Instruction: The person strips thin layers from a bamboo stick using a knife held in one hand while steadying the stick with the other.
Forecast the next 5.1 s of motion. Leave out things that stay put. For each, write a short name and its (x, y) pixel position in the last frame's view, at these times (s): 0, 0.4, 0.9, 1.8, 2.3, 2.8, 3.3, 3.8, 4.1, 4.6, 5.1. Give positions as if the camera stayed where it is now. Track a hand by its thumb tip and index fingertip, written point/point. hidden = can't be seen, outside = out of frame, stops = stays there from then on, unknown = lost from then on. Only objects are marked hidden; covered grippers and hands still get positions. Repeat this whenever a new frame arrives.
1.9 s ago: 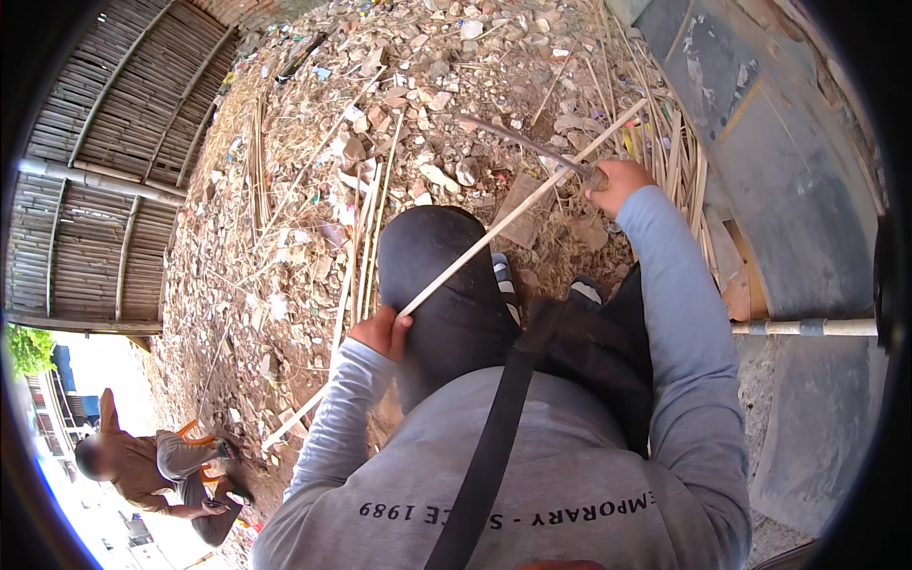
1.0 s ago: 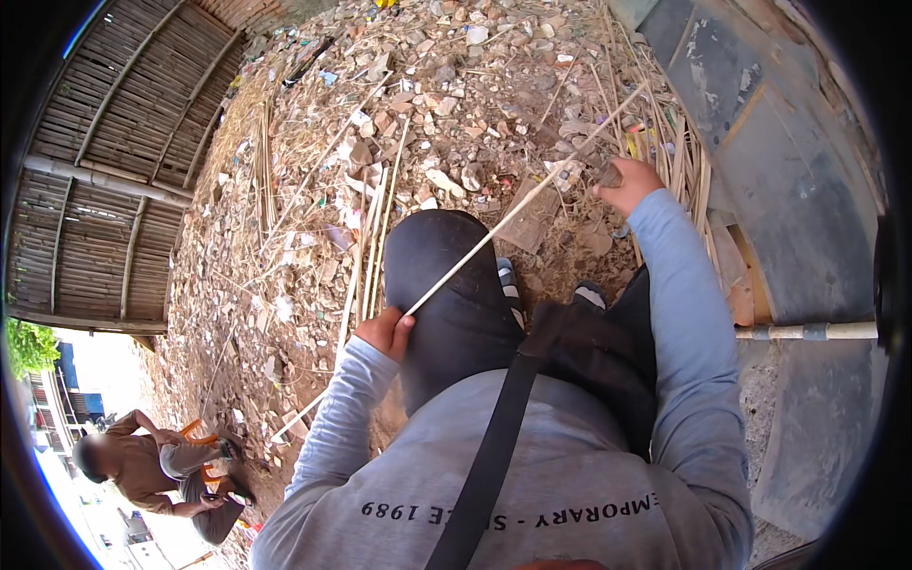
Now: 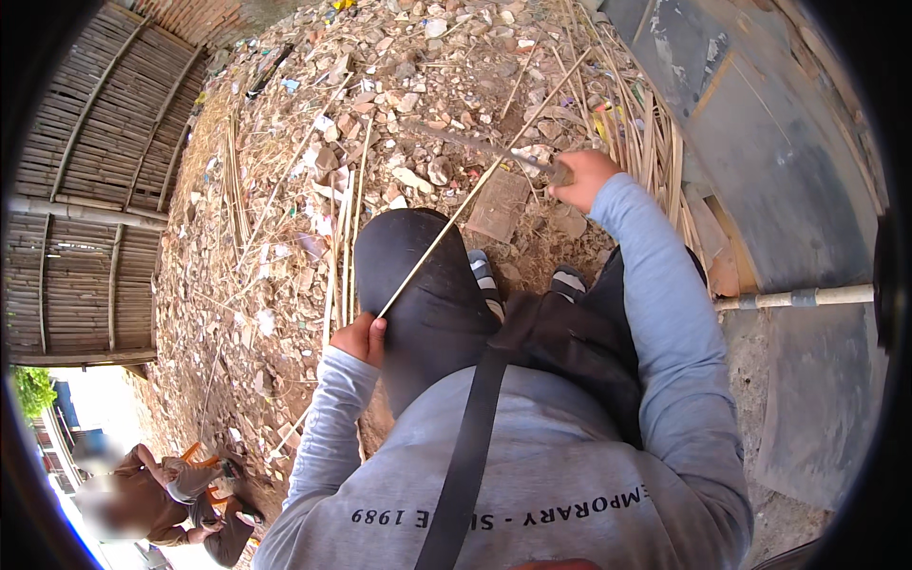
long curved knife: (496, 151) (489, 141) (470, 189) (460, 175) (458, 179) (486, 154) (494, 161) (495, 158) (518, 163) (489, 152) (477, 167)
left hand: (382, 318)/(370, 334) (369, 331)/(354, 344) (381, 329)/(369, 347) (379, 323)/(372, 340) stops
right hand: (555, 184)/(562, 163) (554, 183)/(563, 170) (540, 213)/(546, 191) (528, 205)/(532, 183) (531, 209)/(530, 183) (541, 198)/(543, 179) (562, 194)/(558, 177) (556, 194)/(556, 176) (542, 198)/(549, 179) stops

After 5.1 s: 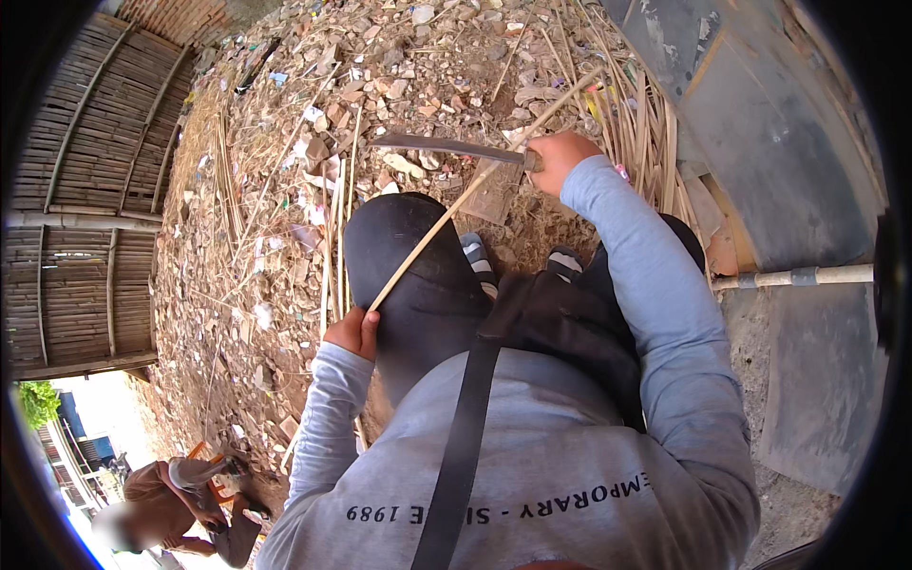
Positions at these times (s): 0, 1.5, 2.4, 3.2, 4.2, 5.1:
long thin bamboo strip: (428, 238) (417, 240) (408, 256) (407, 253) (411, 250) (402, 254)
long curved knife: (465, 148) (509, 132) (512, 138) (517, 129) (476, 143) (497, 130)
left hand: (376, 310)/(361, 328) (375, 306)/(364, 324) (350, 330)/(348, 354) (350, 327)/(345, 342) (343, 332)/(338, 347) (336, 343)/(334, 358)
right hand: (537, 176)/(539, 159) (541, 169)/(541, 160) (540, 174)/(538, 159) (547, 166)/(550, 152) (556, 161)/(551, 142) (566, 154)/(563, 140)

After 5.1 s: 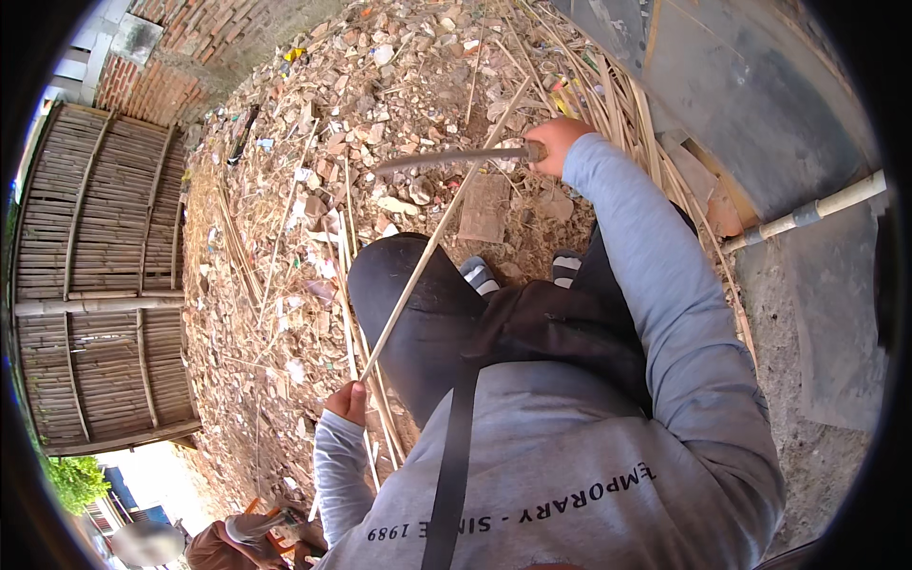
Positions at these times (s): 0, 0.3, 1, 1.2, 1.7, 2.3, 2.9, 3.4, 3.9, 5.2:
long thin bamboo strip: (408, 291) (407, 289) (407, 290) (413, 294) (404, 273) (417, 280) (424, 276) (422, 278) (414, 276) (425, 283)
long curved knife: (467, 155) (491, 102) (527, 88) (512, 83) (424, 211) (441, 166) (425, 212) (473, 157) (468, 155) (429, 185)
left hand: (360, 383)/(362, 397) (361, 381)/(365, 396) (358, 380)/(365, 393) (369, 382)/(377, 395) (389, 365)/(383, 370) (387, 355)/(381, 371) (391, 357)/(384, 370) (391, 353)/(385, 366) (384, 354)/(383, 370) (392, 363)/(387, 377)
right hand: (538, 161)/(533, 147) (548, 138)/(552, 118) (564, 134)/(572, 116) (550, 134)/(563, 114) (498, 207)/(495, 185) (501, 195)/(507, 174) (497, 212)/(499, 198) (501, 190)/(504, 169) (501, 188)/(506, 170) (503, 201)/(505, 182)

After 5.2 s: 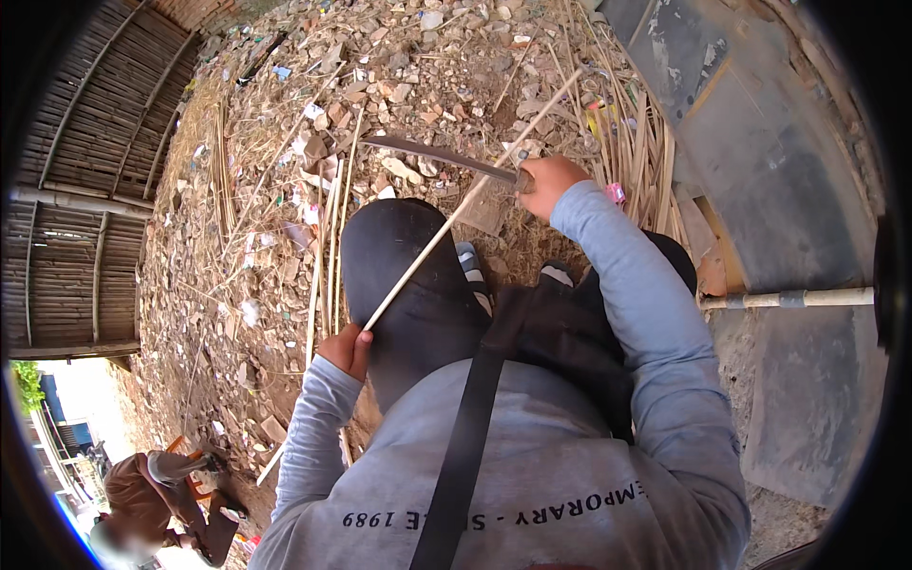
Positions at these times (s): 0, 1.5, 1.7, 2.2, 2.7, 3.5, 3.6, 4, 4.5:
long curved knife: (456, 158) (552, 112) (512, 110) (476, 157) (505, 128) (530, 114) (520, 114) (540, 103) (537, 102)
left hand: (369, 331)/(358, 344) (369, 328)/(358, 341) (369, 330)/(356, 344) (358, 346)/(347, 359) (359, 345)/(348, 357) (357, 337)/(347, 351) stops
right hand: (525, 197)/(531, 179) (566, 151)/(577, 138) (561, 157)/(564, 144) (553, 184)/(553, 167) (556, 175)/(563, 159) (574, 159)/(577, 151) (570, 162)/(574, 146) (578, 157)/(587, 136) (577, 154)/(582, 144)

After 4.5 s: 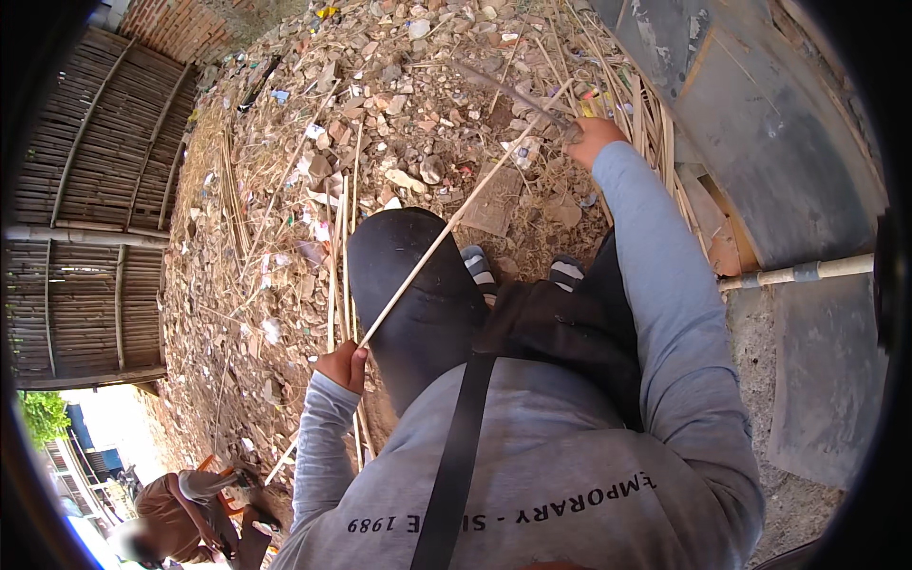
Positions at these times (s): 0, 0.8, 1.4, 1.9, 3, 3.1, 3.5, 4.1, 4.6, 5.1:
long curved knife: (524, 98) (506, 117) (474, 135) (485, 132) (459, 168) (443, 188) (449, 167) (511, 140) (486, 149) (476, 147)
left hand: (362, 347)/(355, 359) (370, 346)/(361, 360) (370, 348)/(362, 359) (370, 347)/(361, 358) (378, 334)/(367, 351) stops
right hand: (570, 146)/(575, 135) (560, 166)/(565, 150) (547, 170)/(548, 144) (556, 161)/(561, 143) (531, 195)/(529, 173) (525, 204)/(522, 182) (526, 195)/(527, 170) (540, 182)/(543, 163) (534, 181)/(541, 168) (532, 182)/(540, 168)

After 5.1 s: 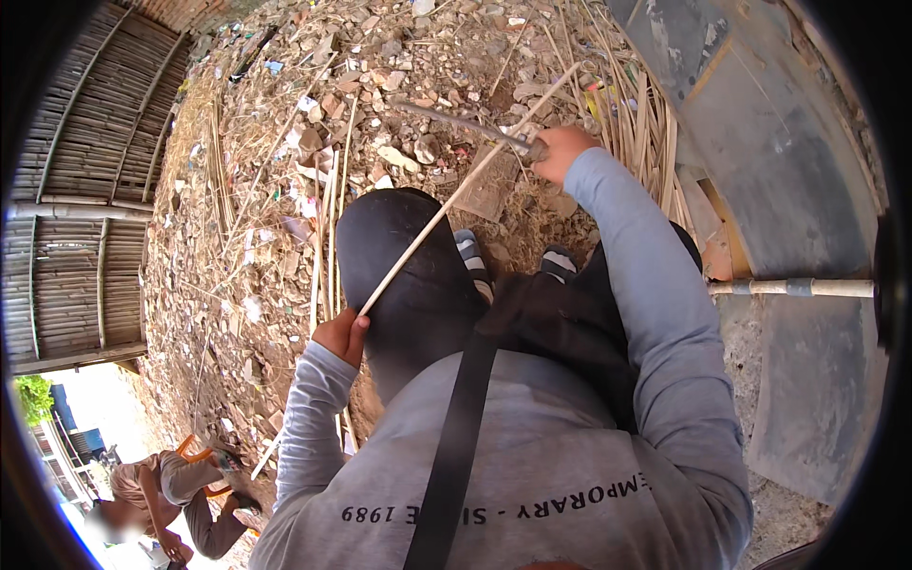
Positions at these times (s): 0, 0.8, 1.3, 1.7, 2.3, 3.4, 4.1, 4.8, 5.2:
long curved knife: (479, 128) (530, 113) (448, 157) (432, 181) (501, 142) (448, 155) (468, 135) (483, 147) (475, 125)
right hand: (534, 169)/(542, 154) (561, 147)/(566, 136) (527, 184)/(528, 162) (516, 197)/(514, 173) (527, 179)/(531, 161) (522, 181)/(521, 161) (533, 172)/(535, 156) (545, 173)/(542, 157) (544, 163)/(543, 143)

